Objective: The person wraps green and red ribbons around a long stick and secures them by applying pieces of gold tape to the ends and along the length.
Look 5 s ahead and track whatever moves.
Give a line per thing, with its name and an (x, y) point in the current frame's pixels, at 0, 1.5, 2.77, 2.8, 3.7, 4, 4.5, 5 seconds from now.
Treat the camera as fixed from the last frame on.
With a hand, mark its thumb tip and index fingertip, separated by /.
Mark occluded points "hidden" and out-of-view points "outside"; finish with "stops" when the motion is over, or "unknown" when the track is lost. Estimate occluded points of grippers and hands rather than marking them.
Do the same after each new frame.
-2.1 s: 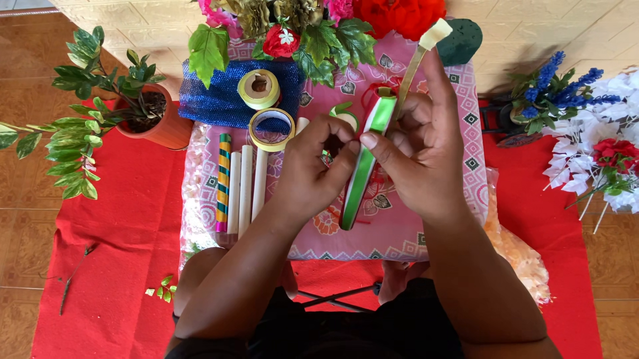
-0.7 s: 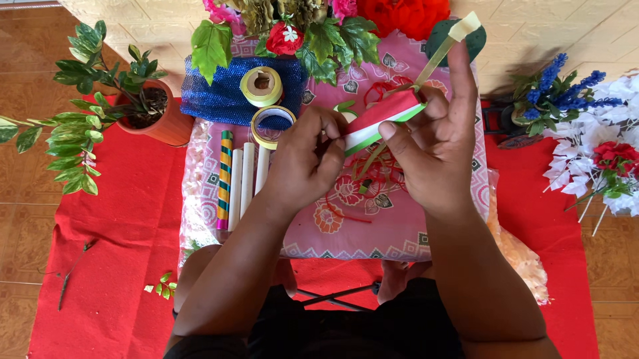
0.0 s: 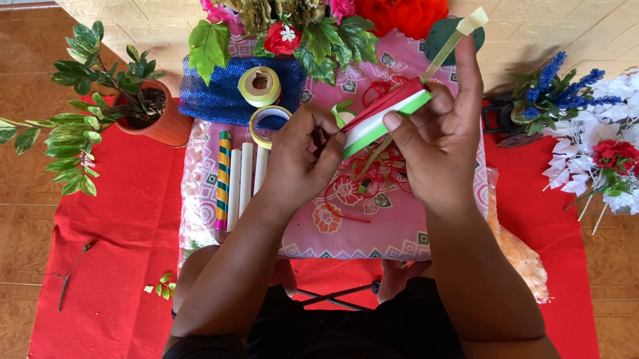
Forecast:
tube covered in red and green ribbon: (377, 120) (371, 141) (344, 113) (344, 113) (358, 121) (359, 124) (359, 122) (362, 118)
thin gold ribbon strip with taped end: (442, 55) (435, 50) (389, 158) (389, 157) (394, 163) stops
left hand: (341, 134)/(334, 134) (358, 153)/(357, 150) (338, 127)/(341, 126) (338, 127)/(341, 126) (351, 137)/(351, 134) (354, 139)/(352, 134) (350, 139)/(348, 134) (348, 137)/(346, 133)
right hand: (389, 117)/(467, 49) (392, 114)/(456, 45) (389, 124)/(387, 120) (387, 124)/(385, 121) (391, 119)/(394, 113) (392, 119)/(393, 114) (388, 129)/(389, 123) (389, 133)/(389, 128)

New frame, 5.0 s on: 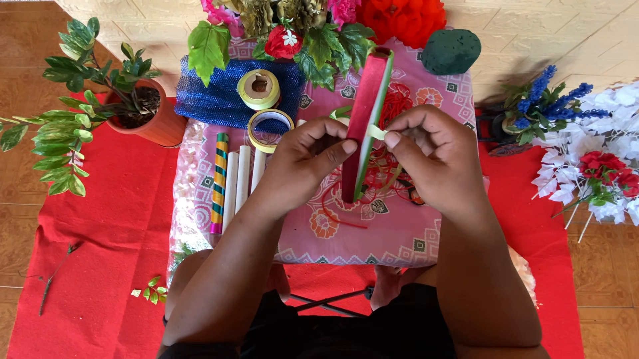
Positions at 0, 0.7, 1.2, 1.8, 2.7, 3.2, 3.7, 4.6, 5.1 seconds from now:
tube covered in red and green ribbon: (366, 126) (369, 124) (371, 125) (377, 128) (380, 143) (382, 146) (382, 147) stops
thin gold ribbon strip with taped end: (393, 175) (391, 179) (392, 181) (394, 181) (403, 174) (404, 172) (405, 174) (400, 161) (398, 163)
left hand: (352, 144)/(350, 140) (357, 146)/(356, 142) (362, 150)/(362, 147) (364, 153)/(368, 150) (365, 161)/(373, 160) (368, 165)/(374, 163) (370, 167)/(376, 166) (372, 170)/(379, 168) (374, 170)/(380, 170)
right hand: (393, 141)/(393, 136) (388, 145)/(387, 141) (385, 142)/(383, 135) (389, 138)/(389, 132) (406, 131)/(402, 125) (409, 125)/(407, 120) (410, 126)/(411, 122) (407, 123)/(416, 118) (409, 124)/(420, 121)

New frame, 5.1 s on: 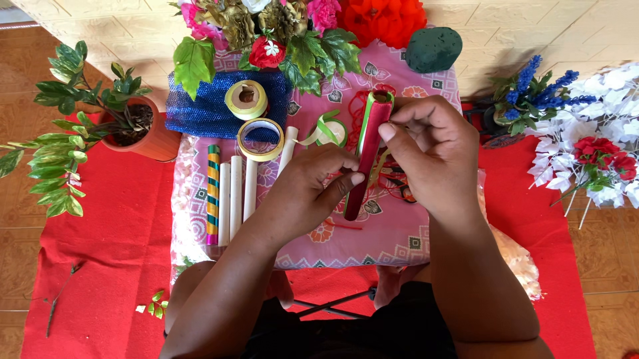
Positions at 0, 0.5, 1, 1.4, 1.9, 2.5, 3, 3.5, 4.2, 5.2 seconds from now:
tube covered in red and green ribbon: (367, 153) (366, 153) (367, 154) (372, 157) (367, 166) (338, 168) (333, 168) (343, 163) (328, 178) (333, 171)
thin gold ribbon strip with taped end: (380, 165) (381, 165) (382, 167) (384, 169) hidden hidden (358, 143) hidden hidden (358, 155)
left hand: (357, 174)/(361, 173) (357, 175)/(360, 175) (358, 176)/(363, 176) (362, 179)/(366, 178) (352, 164)/(350, 159) (340, 147)/(357, 157) (332, 142)/(356, 157) (337, 153)/(357, 172) (322, 146)/(355, 178) (328, 160)/(349, 180)
right hand: (388, 126)/(399, 122) (387, 127)/(398, 123) (385, 128)/(398, 124) (387, 129)/(402, 125) (376, 131)/(393, 129) (356, 142)/(368, 138) (364, 143)/(369, 132) (359, 154)/(360, 136) (347, 164)/(349, 160) (355, 160)/(350, 154)

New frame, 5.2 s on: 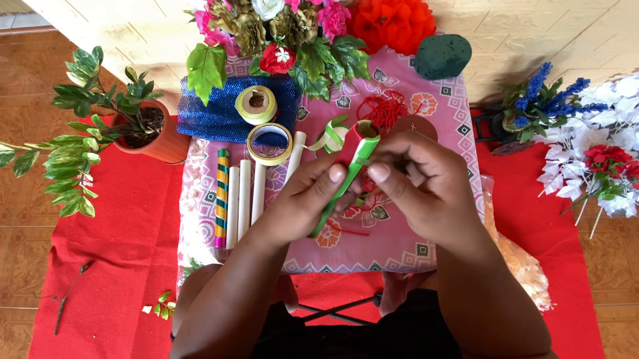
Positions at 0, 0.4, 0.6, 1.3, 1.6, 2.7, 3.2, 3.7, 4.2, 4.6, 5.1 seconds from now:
tube covered in red and green ribbon: (342, 178) (342, 189) (344, 188) (361, 183) (353, 174) (348, 206) (362, 176) (348, 177) (346, 185) stops
thin gold ribbon strip with taped end: (368, 165) (375, 166) (375, 168) (367, 170) (363, 163) (359, 186) (369, 165) (364, 160) (369, 162) stops
left hand: (338, 168)/(358, 188) (336, 171)/(361, 206) (339, 182)/(371, 177) (366, 186)/(374, 167) (348, 172)/(364, 172) (336, 190)/(370, 212) (357, 195)/(375, 165) (347, 169)/(366, 177) (338, 171)/(369, 186) (342, 174)/(373, 190) (341, 175)/(370, 184)
right hand: (365, 169)/(360, 163) (388, 164)/(390, 166) (386, 169)/(387, 163) (374, 171)/(379, 161) (379, 166)/(384, 172) (378, 184)/(363, 166) (381, 164)/(380, 159) (382, 170)/(382, 175) (390, 169)/(388, 171) (397, 164)/(397, 170) (393, 162)/(392, 166)

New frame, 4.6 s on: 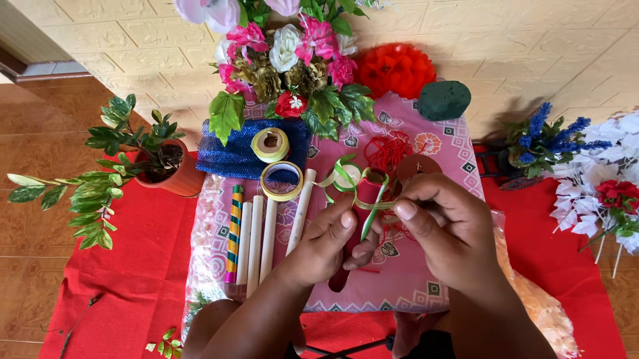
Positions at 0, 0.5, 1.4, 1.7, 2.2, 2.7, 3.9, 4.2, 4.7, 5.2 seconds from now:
tube covered in red and green ribbon: (356, 227) (356, 224) (358, 238) (359, 239) (360, 234) (363, 238) (354, 198) (355, 197) (356, 197) (360, 200)
thin gold ribbon strip with taped end: (379, 205) (377, 202) (372, 210) (374, 214) (381, 213) (374, 217) (367, 191) (368, 193) stops
left hand: (350, 216)/(380, 230) (349, 216)/(377, 223) (346, 218)/(377, 249) (348, 223)/(378, 250) (350, 220)/(379, 242) (354, 229)/(384, 251) (364, 213)/(356, 176) (363, 214)/(357, 178) (362, 216)/(357, 182) (364, 218)/(364, 190)
right hand: (401, 206)/(402, 212) (398, 204)/(397, 208) (390, 212)/(387, 214) (393, 213)/(390, 219) (401, 215)/(404, 218) (396, 213)/(392, 209) (377, 200)/(375, 194) (379, 202)/(371, 189) (377, 200)/(371, 189) (385, 204)/(388, 205)

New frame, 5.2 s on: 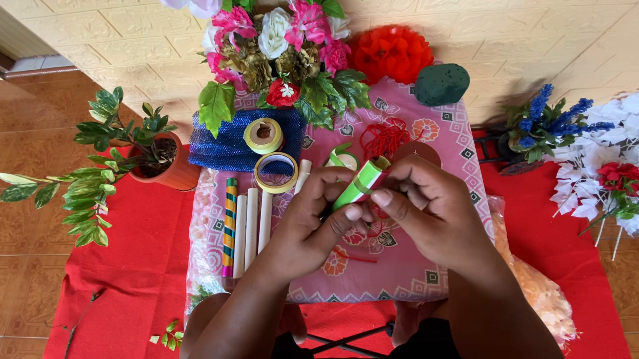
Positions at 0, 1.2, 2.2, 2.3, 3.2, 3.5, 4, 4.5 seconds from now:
tube covered in red and green ribbon: (351, 191) (351, 191) (346, 230) (345, 233) (345, 232) (348, 235) (349, 218) (350, 225)
thin gold ribbon strip with taped end: (362, 187) (360, 185) (360, 200) (360, 202) (356, 205) (359, 204) (357, 193) (359, 199)
left hand: (356, 210)/(356, 181) (362, 203)/(361, 180) (345, 216)/(377, 186) (342, 219)/(381, 205) (340, 209)/(367, 231) (344, 206)/(377, 227) (348, 202)/(374, 200) (345, 208)/(372, 221)

